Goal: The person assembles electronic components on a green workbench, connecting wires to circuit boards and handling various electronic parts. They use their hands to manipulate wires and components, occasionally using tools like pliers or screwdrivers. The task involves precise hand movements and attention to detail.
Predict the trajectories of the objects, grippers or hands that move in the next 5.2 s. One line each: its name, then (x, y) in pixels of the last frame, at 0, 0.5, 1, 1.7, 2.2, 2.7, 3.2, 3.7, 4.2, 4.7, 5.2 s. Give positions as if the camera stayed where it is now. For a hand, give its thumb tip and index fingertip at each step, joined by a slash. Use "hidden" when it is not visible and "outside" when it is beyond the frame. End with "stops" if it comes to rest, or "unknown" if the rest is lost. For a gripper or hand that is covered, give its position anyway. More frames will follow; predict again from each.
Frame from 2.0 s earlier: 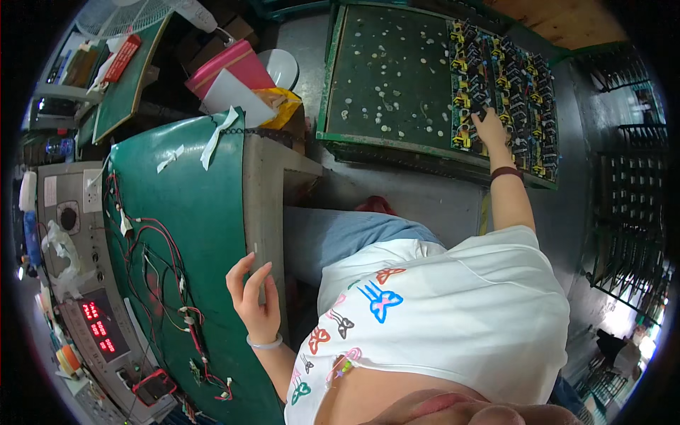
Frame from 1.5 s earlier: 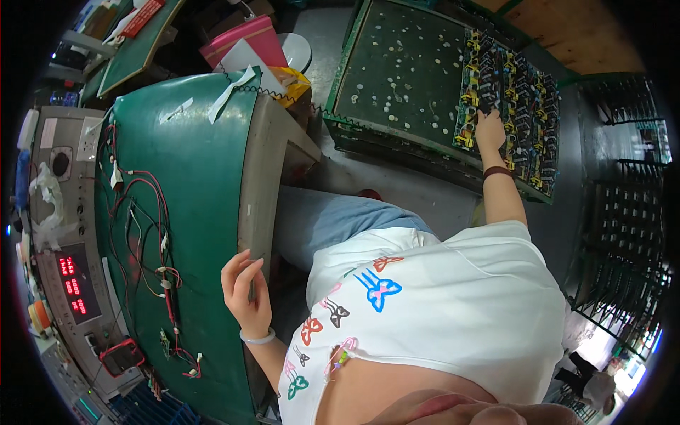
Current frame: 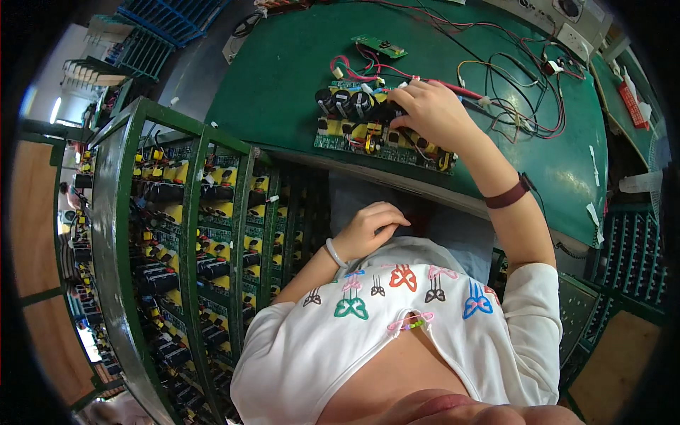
large circuit board with capacitors: (382, 130) (379, 134) (462, 139) (551, 204) (525, 175) (531, 174) (530, 175) (525, 174) (514, 165) (520, 163) (522, 162)
left hand: (393, 226)/(404, 223) (389, 224)/(402, 219) (356, 188)/(366, 189) (415, 201)/(426, 206) (434, 209)/(450, 211) (506, 208)/(534, 183) (517, 209)/(532, 188) (491, 180)/(510, 173) (489, 161)/(496, 155) (509, 163)/(535, 145) (522, 167)/(533, 138)
right hand: (396, 125)/(394, 97) (392, 129)/(391, 103) (500, 158)/(514, 138) (563, 200)/(575, 212) (548, 174)/(547, 176) (563, 200)/(562, 198) (580, 248)/(578, 247) (572, 289)/(570, 287) (528, 338)/(533, 339) (518, 386)/(534, 387) (521, 383)/(539, 379)

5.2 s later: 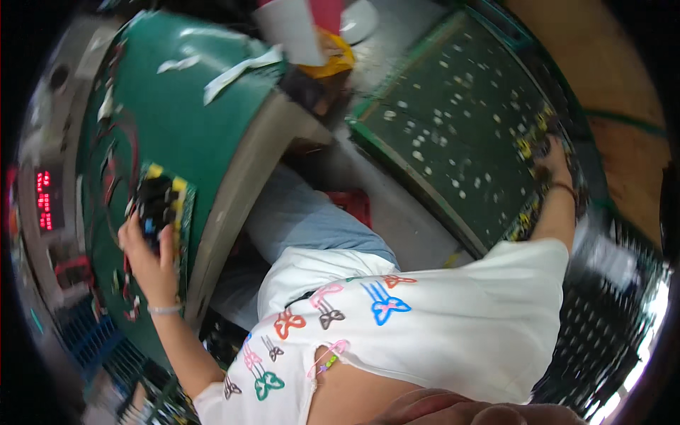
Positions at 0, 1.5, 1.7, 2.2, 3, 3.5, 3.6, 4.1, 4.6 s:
large circuit board with capacitors: (159, 225) (175, 322) (167, 324) (155, 322) (145, 311) (139, 308) (140, 306) (142, 306) (157, 318)
large circuit board with capacitors: (540, 147) (149, 257) (146, 271) (148, 274) (143, 256) (146, 241) (143, 250) (133, 231) (162, 258)
left hand: (163, 227)/(137, 210) (191, 290)/(173, 283) (179, 300)/(162, 293) (165, 302)/(150, 296) (148, 289)/(138, 285) (141, 281)/(132, 279) (143, 281)/(133, 276) (142, 278)/(133, 275) (156, 288)/(147, 284)
right hand: (539, 159)/(547, 132) (206, 252)/(141, 209) (186, 249)/(154, 228) (172, 259)/(155, 231) (147, 252)/(133, 228) (159, 215)/(143, 206) (156, 224)/(140, 216) (136, 211)/(125, 202) (159, 230)/(144, 226)

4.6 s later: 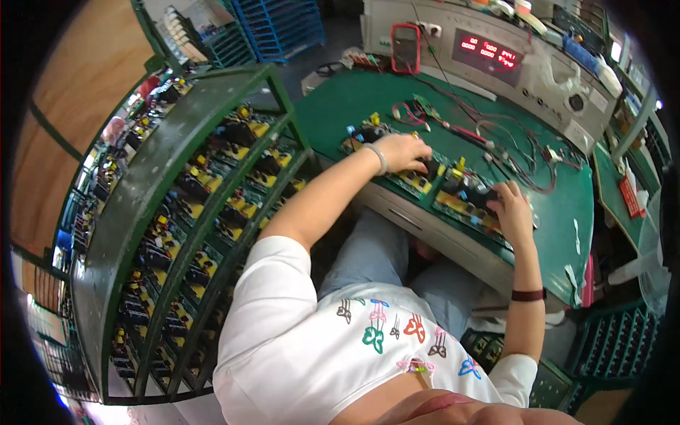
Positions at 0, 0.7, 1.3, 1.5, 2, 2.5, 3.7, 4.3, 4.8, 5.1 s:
large circuit board with capacitors: (391, 157) (388, 153) (402, 146) stops
test cable with white connector: (514, 182) (514, 182) (514, 182) (514, 182) (491, 149) (499, 143) (505, 151) (508, 150) (521, 138) (520, 142)
left hand: (425, 171)/(423, 159) (406, 163)/(413, 149) (466, 172)/(473, 168) (481, 184)/(480, 177) (456, 122)/(443, 145) (480, 163)/(482, 153) (505, 149)/(503, 151) (504, 149)/(501, 151) (506, 151)/(506, 154) (513, 157)/(516, 157)
right hand: (491, 204)/(496, 191) (480, 192)/(485, 182) (506, 176)/(506, 169) (502, 180)/(499, 170) (503, 176)/(497, 167) (507, 176)/(502, 161) (505, 175)/(504, 171) (540, 167)/(542, 156) (529, 159)/(523, 152) (537, 164)/(537, 169)

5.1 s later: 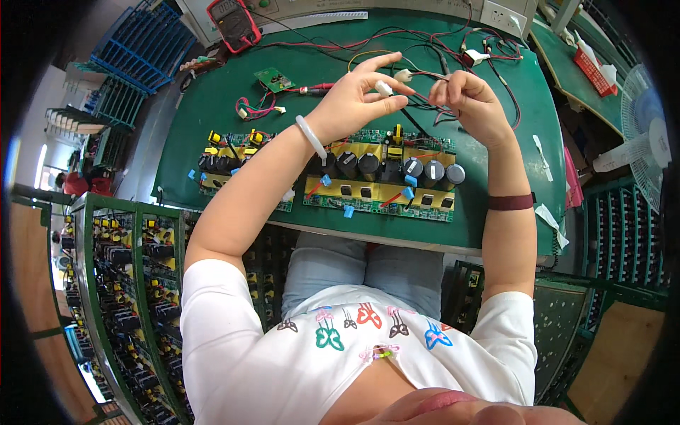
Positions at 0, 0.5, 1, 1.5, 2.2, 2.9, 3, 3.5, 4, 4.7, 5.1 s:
small green board with pink wires: (268, 89) (268, 89) (268, 89) (268, 89) (268, 89) (268, 89) (268, 89) (268, 89) (268, 89) (270, 89) (282, 93)
test cable with white connector: (404, 75) (416, 89) (452, 74) (450, 75) (447, 81) (439, 83) (438, 83) (441, 81) (465, 67) (457, 86) (453, 82)
left hand: (404, 100)/(412, 95) (417, 116)/(418, 104) (429, 109)/(433, 97) (434, 94)/(438, 87) (439, 102)/(429, 99) (431, 97)/(417, 104) (431, 95)/(415, 103) (431, 94)/(424, 101) (389, 97)/(388, 90) (275, 116)/(274, 113) (332, 103)/(334, 98)
right hand: (449, 92)/(451, 100) (422, 97)/(421, 79) (457, 75)/(451, 60) (454, 77)/(446, 59) (452, 76)/(442, 61) (445, 80)/(435, 69) (445, 81)/(435, 69) (452, 78)/(442, 65) (477, 63)/(470, 54) (465, 80)/(466, 78) (463, 80)/(464, 77)

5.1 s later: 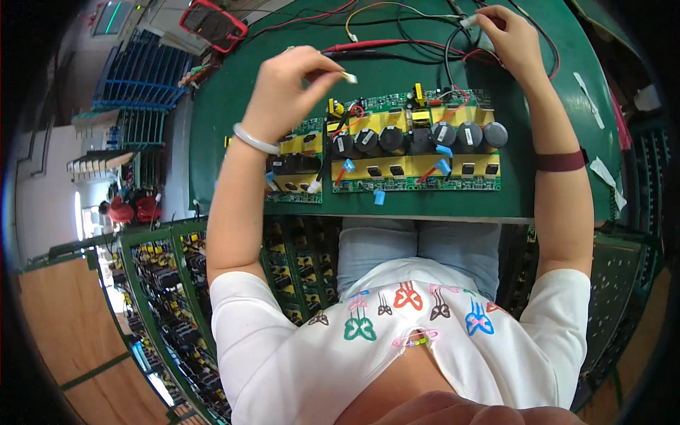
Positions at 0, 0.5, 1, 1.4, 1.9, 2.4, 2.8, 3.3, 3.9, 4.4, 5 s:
small green board with pink wires: (284, 78) (304, 81) stops
test cable with white connector: (470, 21) (472, 19) (469, 19) (414, 26) stops
gray test probe with yellow clip lead: hidden hidden hidden hidden (452, 3) (452, 3) (452, 3) outside outside (594, 197) (530, 240)
left hand: (335, 76)/(336, 70) (404, 104)/(402, 99) (406, 104)/(403, 98) (400, 104)/(400, 99) (368, 209)/(376, 199) (391, 223)/(397, 214) (392, 225)/(397, 217) (389, 222)/(396, 215) (412, 106)/(381, 36) (296, 109)/(283, 97) (407, 182)/(399, 155)
right hand: (481, 18)/(481, 14) (485, 16)/(486, 13) (481, 15)/(480, 10) outside (496, 17)/outside outside outside outside outside (573, 80)/(570, 65) (519, 199)/(540, 194)

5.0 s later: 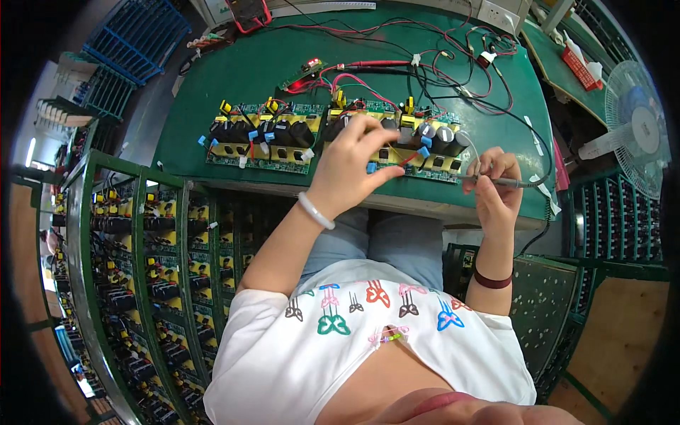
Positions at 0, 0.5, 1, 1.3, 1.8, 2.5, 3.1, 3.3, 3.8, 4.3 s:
gray test probe with yellow clip lead: (497, 182) (501, 175) (488, 175) (478, 178) (478, 181) (475, 187) (471, 191) (465, 193) (467, 194) (487, 194)
left hand: (392, 164)/(393, 139) (375, 117)/(372, 111) (329, 155)/(315, 155) (375, 210)/(364, 200) (405, 204)/(410, 195) (402, 195)/(412, 185) (404, 190)/(416, 181) (408, 193)/(414, 179) (412, 195)/(416, 180) (416, 191)/(420, 179)
right hand: (480, 178)/(495, 176) (496, 174)/(506, 172) (475, 171)/(482, 168) (463, 178)/(467, 172) (455, 183)/(458, 179) (451, 185)/(456, 182) (449, 187)/(455, 182) (445, 187)/(451, 182) (449, 186)/(452, 185) (469, 187)/(473, 187)

